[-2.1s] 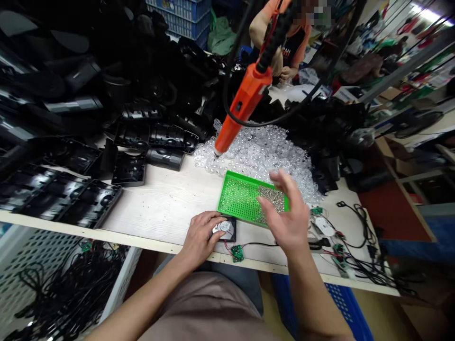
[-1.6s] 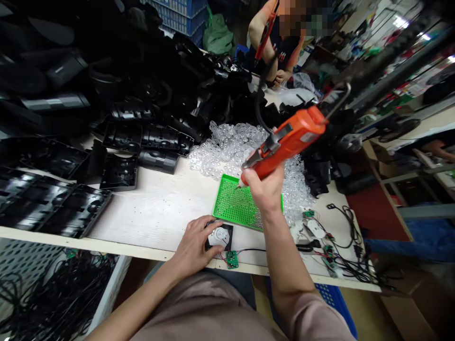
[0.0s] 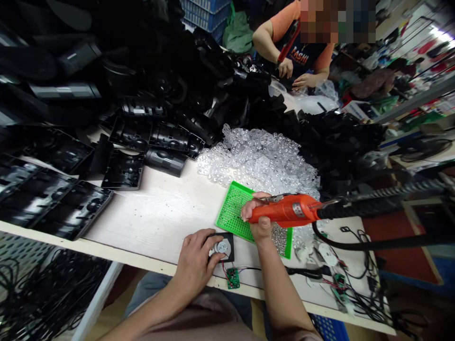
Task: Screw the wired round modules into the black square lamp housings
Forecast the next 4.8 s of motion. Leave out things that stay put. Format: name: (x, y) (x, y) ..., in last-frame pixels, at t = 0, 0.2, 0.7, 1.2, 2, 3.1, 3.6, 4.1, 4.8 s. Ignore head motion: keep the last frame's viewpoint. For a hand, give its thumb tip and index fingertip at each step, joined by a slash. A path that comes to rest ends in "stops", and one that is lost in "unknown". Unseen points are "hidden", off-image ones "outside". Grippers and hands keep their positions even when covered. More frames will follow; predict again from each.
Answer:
orange electric screwdriver: (283, 210) (347, 232) (304, 254) (290, 234) (273, 212) (294, 268) (330, 252) (280, 207) (301, 250)
left hand: (220, 250)/(221, 239) (220, 250)/(222, 239) (220, 250)/(223, 239) (220, 250)/(224, 241) (221, 252)/(220, 237) (220, 251)/(221, 239) (222, 253)/(221, 235) (210, 255)/(213, 237) (210, 256)/(213, 238)
right hand: (263, 217)/(252, 194) (315, 243)/(285, 194) (276, 275)/(257, 225) unknown

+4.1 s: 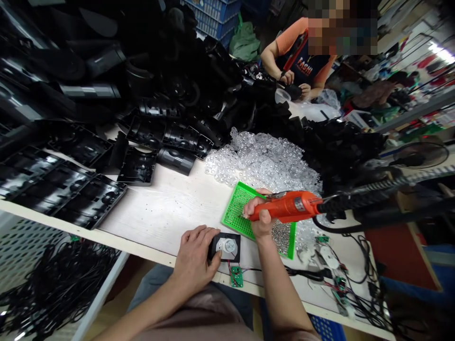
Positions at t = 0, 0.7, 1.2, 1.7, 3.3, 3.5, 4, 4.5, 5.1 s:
orange electric screwdriver: (286, 207) (301, 251) (270, 260) hidden (280, 271) (277, 274) (264, 282) (294, 224) (331, 152)
wired round module with circuit board and cord: (227, 247) (226, 249) (223, 250) (223, 249) (226, 249) (225, 249) (223, 248) (224, 247) (239, 243)
left hand: (217, 250)/(220, 233) (217, 251)/(220, 234) (218, 252)/(222, 235) (218, 251)/(222, 235) (227, 262)/(223, 234) (226, 262)/(223, 233) (225, 258)/(222, 234) (227, 260)/(222, 234) (224, 263)/(220, 232)
right hand: (262, 210)/(256, 196) (282, 265)/(259, 214) (245, 263)/(236, 244) unknown

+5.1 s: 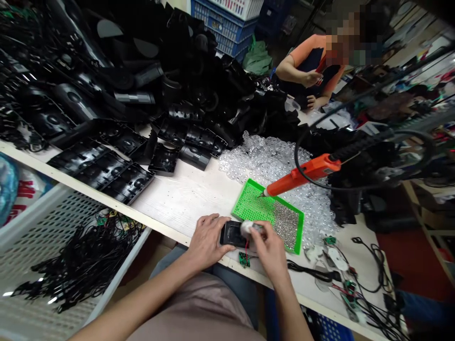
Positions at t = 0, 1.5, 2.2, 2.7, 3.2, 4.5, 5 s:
black square lamp housing: (234, 234) (235, 235) (235, 235) (235, 235) (235, 235) (236, 231) (248, 231)
wired round module with circuit board and cord: (247, 229) (187, 259) hidden hidden hidden hidden hidden
clear plastic lens: hidden hidden hidden hidden hidden (236, 233) (247, 232)
left hand: (233, 248)/(230, 220) (80, 298)/(121, 280) (109, 273)/(110, 260) unknown
right hand: (249, 229)/(248, 226) (180, 262)/(181, 253) (185, 239)/(185, 231) (248, 175)/(246, 172) unknown

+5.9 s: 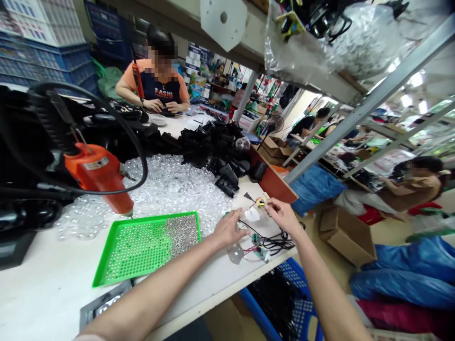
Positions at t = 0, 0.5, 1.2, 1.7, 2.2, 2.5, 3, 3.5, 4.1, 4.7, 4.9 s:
black square lamp housing: (107, 305) (107, 305) (107, 305) (84, 336) (99, 327) (98, 326) (102, 325) (105, 323) stops
wired round module with circuit board and cord: (252, 214) (248, 201) (176, 292) (108, 338) (101, 326) (104, 325) (109, 321) (108, 323) (110, 323) (122, 313) (120, 314)
clear plastic lens: (107, 306) (107, 306) (107, 306) (83, 337) hidden hidden hidden hidden hidden hidden hidden
left hand: (247, 233)/(243, 211) (251, 220)/(233, 193) (171, 288)/(175, 306) outside/(76, 323) outside/(93, 310) outside/(92, 311) (102, 327)/(100, 307) stops
right hand: (264, 206)/(262, 209) (280, 180)/(278, 186) (173, 323)/(182, 254) outside (111, 332)/(104, 329) (118, 331)/(109, 327) (114, 337)/(109, 324) outside/(124, 340) outside outside outside

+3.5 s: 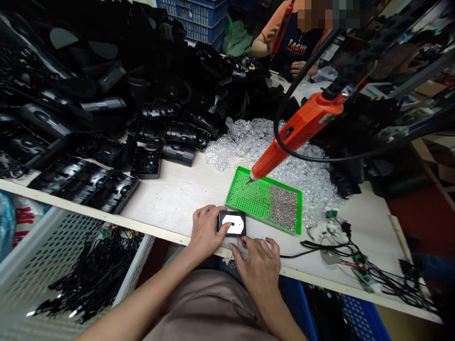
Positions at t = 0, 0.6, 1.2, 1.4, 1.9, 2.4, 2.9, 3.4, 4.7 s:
orange electric screwdriver: (295, 135) (295, 135) (295, 135) (295, 135) (295, 135) (295, 135) (295, 135) (295, 135) (280, 177)
right hand: (237, 242)/(241, 241) (241, 245)/(237, 241) (224, 263)/(227, 262) (225, 261)/(224, 260) (265, 260)/(262, 250) (240, 228)/(229, 220) (236, 226)/(227, 219) (252, 185)/(291, 150) (255, 177)/(247, 165)

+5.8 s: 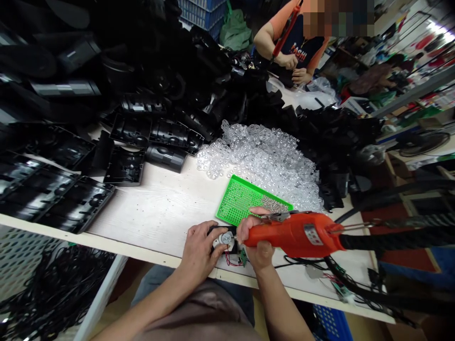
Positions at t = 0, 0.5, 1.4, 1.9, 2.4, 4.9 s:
orange electric screwdriver: (293, 235) (294, 223) (297, 200) (294, 241) hidden (303, 280)
left hand: (225, 242)/(227, 230) (224, 242)/(227, 231) (225, 243)/(227, 232) (225, 243)/(227, 231) (224, 242)/(227, 231) (218, 250)/(221, 229)

